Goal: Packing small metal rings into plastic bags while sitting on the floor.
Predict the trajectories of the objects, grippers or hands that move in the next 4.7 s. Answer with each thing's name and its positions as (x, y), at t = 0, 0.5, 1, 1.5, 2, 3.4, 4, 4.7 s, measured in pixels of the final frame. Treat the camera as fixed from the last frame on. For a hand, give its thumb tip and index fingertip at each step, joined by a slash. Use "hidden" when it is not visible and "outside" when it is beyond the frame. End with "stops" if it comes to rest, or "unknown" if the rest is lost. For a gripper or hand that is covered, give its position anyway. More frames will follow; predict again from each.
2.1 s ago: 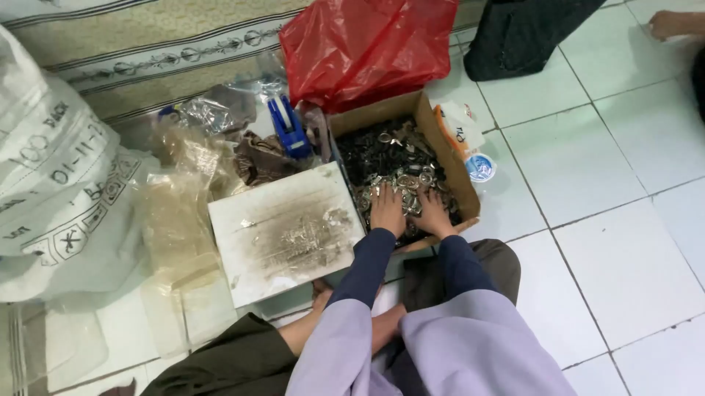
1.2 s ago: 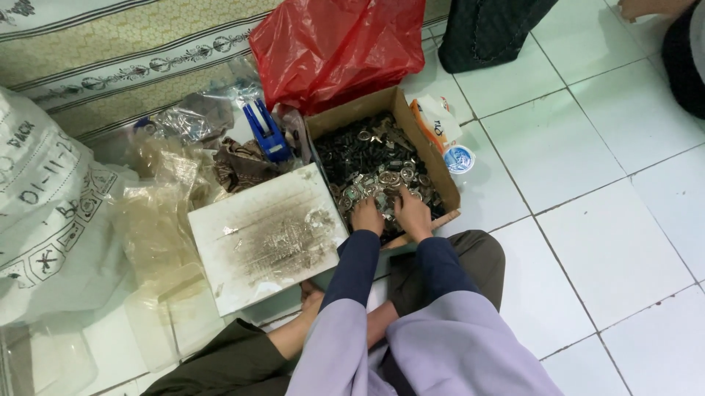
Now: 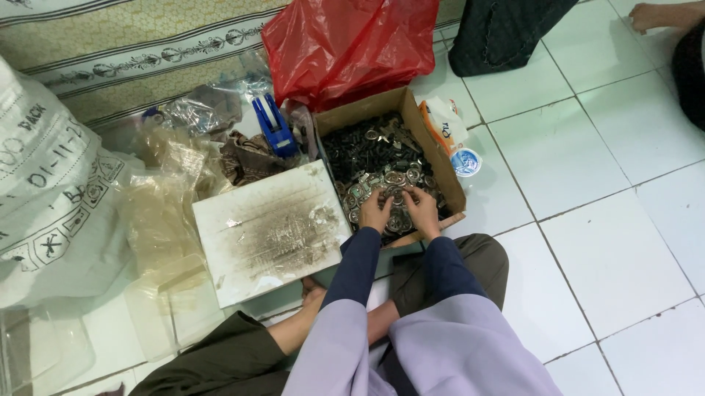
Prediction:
small silver metal ring: (397, 192) (395, 193) (383, 194) (295, 225) (287, 222) (289, 215) stops
left hand: (392, 197)/(384, 193) (394, 197)/(388, 193) (380, 197)/(380, 196) (292, 226)/(292, 221) (294, 229)/(291, 216) (383, 215)/(379, 187) (376, 219)/(378, 210) (378, 213)/(375, 198)
right hand: (405, 193)/(405, 190) (402, 192)/(401, 192) (388, 196)/(387, 194) (311, 223)/(301, 219) (300, 225)/(296, 212) (392, 213)/(398, 187) (391, 212)/(389, 202) (388, 211)/(387, 205)

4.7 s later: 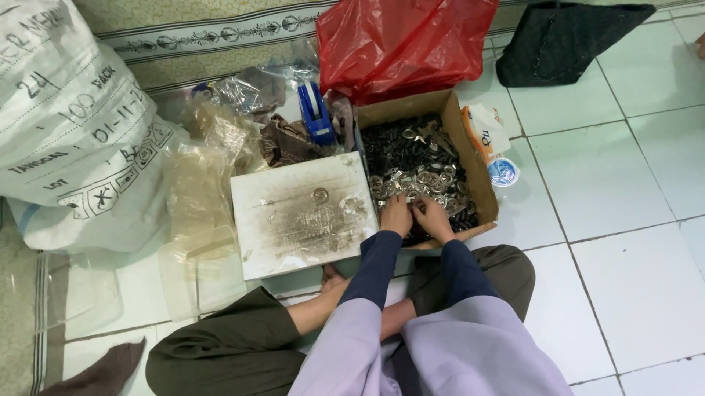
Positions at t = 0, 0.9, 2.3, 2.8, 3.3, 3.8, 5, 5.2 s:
small silver metal ring: (411, 199) (417, 194) (304, 207) (311, 206) (311, 205) (310, 199) stops
left hand: (404, 210)/(403, 195) (410, 200)/(414, 193) (305, 212)/(297, 205) (324, 221)/(317, 204) (323, 218)/(315, 200) (367, 198)/(360, 178) (406, 205)/(406, 200) (411, 197)/(410, 193)
right hand: (415, 209)/(414, 202) (426, 198)/(424, 192) (323, 227)/(322, 206) (324, 223)/(331, 205) (324, 223)/(327, 204) (406, 195)/(421, 175) (418, 206)/(414, 201) (431, 199)/(426, 195)

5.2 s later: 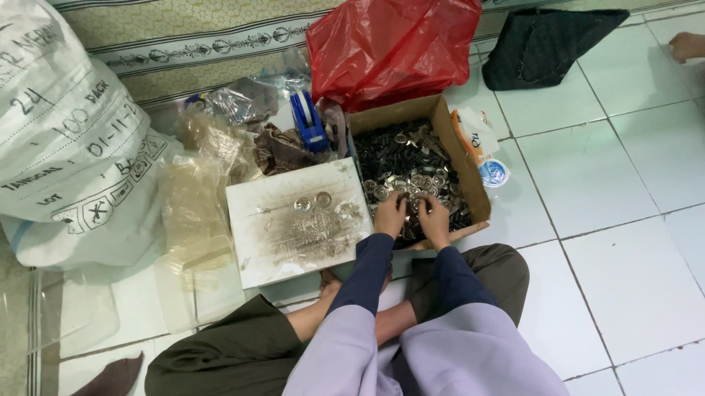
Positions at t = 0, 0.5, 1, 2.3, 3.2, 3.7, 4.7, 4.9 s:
small silver metal ring: (405, 196) (405, 197) (388, 188) (283, 210) (284, 208) (285, 207) (290, 202) (290, 202)
left hand: (403, 199)/(402, 195) (405, 194)/(405, 193) (385, 196)/(386, 190) (309, 226)/(302, 208) (314, 228)/(307, 208) (316, 227)/(306, 204) (400, 226)/(398, 200) (398, 224)/(399, 204)
right hand: (423, 201)/(418, 197) (413, 201)/(414, 198) (419, 197)/(417, 191) (314, 234)/(315, 215) (315, 228)/(317, 208) (315, 226)/(316, 204) (405, 227)/(417, 196) (408, 222)/(413, 195)

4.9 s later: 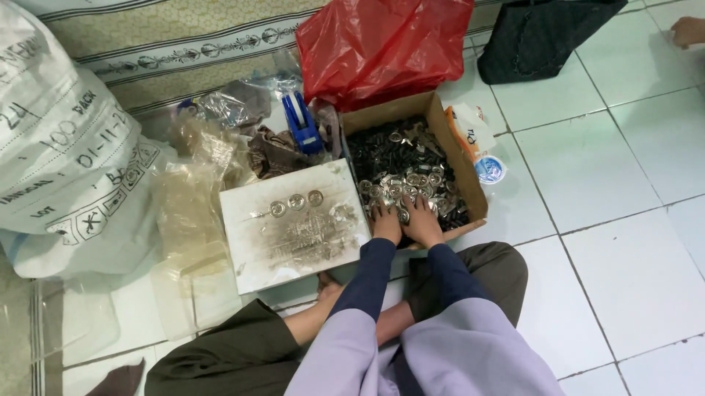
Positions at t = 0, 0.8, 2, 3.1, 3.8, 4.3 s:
small silver metal ring: hidden (414, 198) (315, 217) (316, 216) (319, 214) (322, 213)
left hand: (390, 225)/(392, 205) (397, 198)/(393, 195) (321, 235)/(322, 219) (316, 219)/(298, 207) (346, 203)/(344, 191) (394, 225)/(392, 201)
right hand: (400, 223)/(405, 195) (418, 198)/(416, 196) (323, 224)/(321, 209) (327, 220)/(322, 203) (386, 191)/(389, 177) (407, 230)/(401, 198)

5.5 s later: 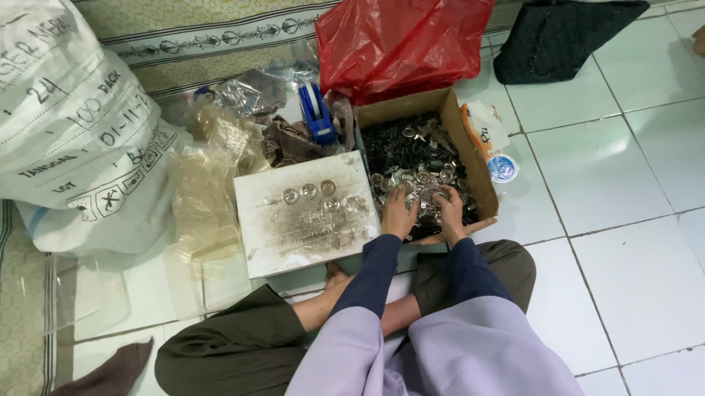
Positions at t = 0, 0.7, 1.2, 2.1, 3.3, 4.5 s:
small silver metal ring: (424, 192) (416, 193) (390, 196) (321, 210) (313, 210) (315, 210)
left hand: (417, 197)/(405, 186) (412, 196)/(409, 197) (387, 200)/(382, 198) (322, 214)/(320, 213) (322, 221)/(316, 211) (409, 218)/(408, 194)
right hand: (434, 194)/(437, 188) (419, 198)/(421, 193) (397, 197)/(394, 193) (368, 208)/(370, 187) (325, 226)/(328, 208) (418, 221)/(415, 196)

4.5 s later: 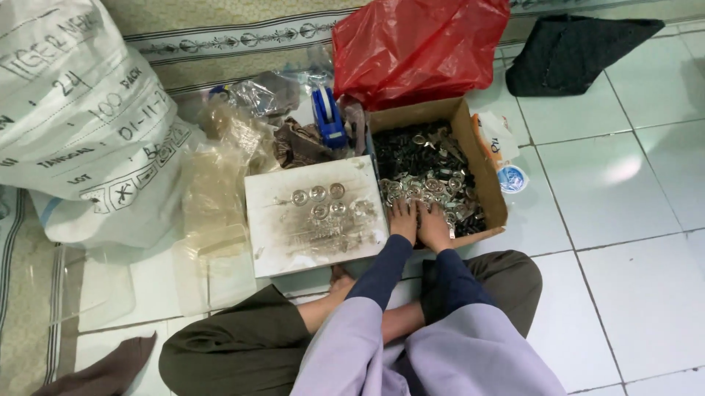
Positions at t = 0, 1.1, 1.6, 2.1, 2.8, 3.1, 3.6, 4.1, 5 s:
small silver metal ring: hidden (405, 193) (422, 197) (302, 209) (303, 217) stops
left hand: (412, 222)/(412, 198) (408, 193)/(408, 195) (417, 200)/(415, 202) (303, 207)/(299, 207) (306, 224)/(299, 223) (307, 227)/(303, 219) (317, 228)/(317, 219) (285, 223)/(279, 214) (408, 230)/(410, 204)
right hand: (421, 226)/(419, 201) (434, 201)/(433, 196) (424, 204)/(427, 198) (373, 215)/(370, 209) (323, 233)/(322, 218) (321, 234)/(321, 219) (327, 224)/(330, 214) (379, 191)/(385, 176) (418, 225)/(423, 202)

